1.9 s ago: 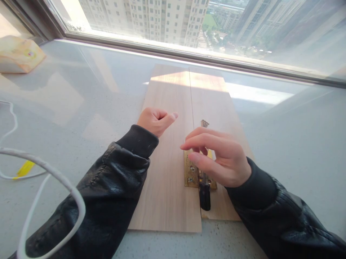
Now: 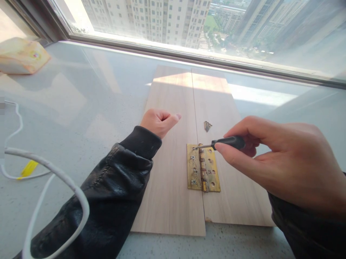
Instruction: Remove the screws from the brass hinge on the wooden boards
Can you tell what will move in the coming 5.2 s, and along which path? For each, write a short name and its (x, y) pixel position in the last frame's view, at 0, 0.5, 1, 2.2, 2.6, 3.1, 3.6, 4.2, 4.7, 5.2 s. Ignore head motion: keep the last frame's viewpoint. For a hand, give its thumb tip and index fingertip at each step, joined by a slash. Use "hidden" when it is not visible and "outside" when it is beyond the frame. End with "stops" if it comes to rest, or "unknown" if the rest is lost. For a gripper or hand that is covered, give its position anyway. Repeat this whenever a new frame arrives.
black-handled screwdriver: (220, 145) (220, 144) (218, 144) (212, 150) (216, 142) (212, 146) (217, 147) (207, 149) (229, 127) (228, 130)
small metal screw: (194, 149) (194, 149) (193, 149) (192, 149) (192, 148) (190, 146) (193, 148) (196, 146) (216, 129) (215, 130)
right hand: (225, 145)/(232, 147) (217, 146)/(234, 150) (212, 145)/(238, 154) (213, 160)/(205, 140) (223, 146)/(210, 144) (222, 149)/(204, 142) (197, 149)/(210, 152) (198, 148)/(202, 150) (223, 129)/(222, 133) (216, 130)/(218, 133)

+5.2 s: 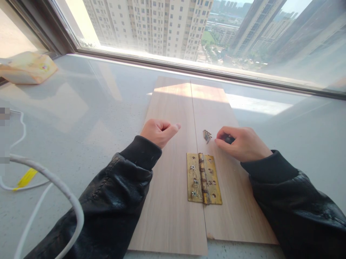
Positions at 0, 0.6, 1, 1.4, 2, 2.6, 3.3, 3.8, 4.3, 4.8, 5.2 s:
black-handled screwdriver: (227, 139) (225, 139) (225, 139) (224, 137) (221, 145) (216, 161) (228, 135) (227, 136) (227, 136) (237, 130) (226, 160)
right hand: (216, 139)/(218, 142) (210, 139)/(214, 137) stops

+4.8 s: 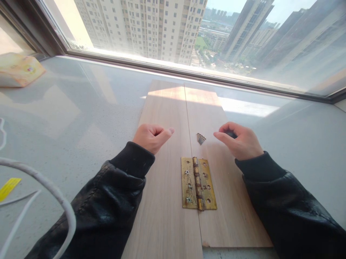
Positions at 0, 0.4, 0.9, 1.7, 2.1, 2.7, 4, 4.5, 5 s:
black-handled screwdriver: (229, 134) (217, 167) (206, 164) (200, 168) (200, 169) (198, 171) (201, 165) (250, 154) (284, 177)
right hand: (217, 133)/(223, 136) (228, 159)/(223, 167) (210, 164)/(204, 162) (217, 173)/(201, 160) (215, 165)/(197, 165) (210, 183)/(207, 166) (215, 149)/(206, 157) (289, 115)/(276, 136) unknown

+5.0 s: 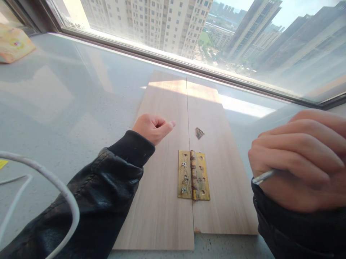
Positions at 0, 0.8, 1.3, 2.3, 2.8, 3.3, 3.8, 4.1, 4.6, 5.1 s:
black-handled screwdriver: (281, 170) (245, 141) (214, 155) (204, 156) (206, 152) (207, 156) (206, 159) (205, 159) (206, 160) (200, 160)
left hand: (173, 123)/(155, 133) (184, 127)/(188, 138) (193, 129)/(179, 139) stops
right hand: outside (270, 126)/(263, 129) (203, 153)/(208, 157) (199, 151)/(211, 158) (201, 148)/(215, 156) (204, 148)/(220, 160) (202, 150)/(220, 162) (201, 151)/(230, 166) (200, 153)/(235, 167) (184, 156)/(208, 166)

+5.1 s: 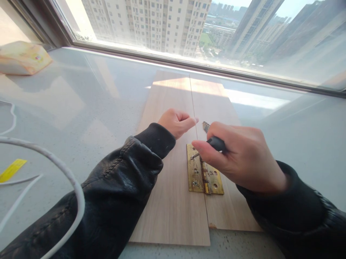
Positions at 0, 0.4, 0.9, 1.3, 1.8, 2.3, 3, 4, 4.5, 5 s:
black-handled screwdriver: (210, 146) (213, 145) (209, 146) (209, 146) (206, 144) (204, 140) (207, 149) (207, 152) (199, 145) (202, 151)
small metal screw: (192, 158) (191, 158) (190, 158) (190, 158) (189, 158) (189, 157) (187, 157) stops
right hand: (193, 143)/(218, 153) (203, 147)/(216, 150) (203, 145)/(240, 157) (207, 150)/(234, 156) (189, 153)/(238, 161) (195, 138)/(212, 148) (207, 122)/(210, 148) (206, 124)/(223, 154) (211, 127)/(196, 131) (200, 138)/(214, 159)

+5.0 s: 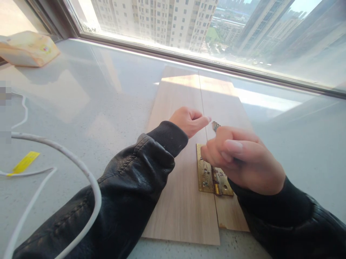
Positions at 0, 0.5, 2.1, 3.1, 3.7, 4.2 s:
black-handled screwdriver: (222, 153) (229, 150) hidden (225, 145) (231, 149) (229, 152)
right hand: (221, 139)/(234, 162) (217, 136)/(262, 161) unknown

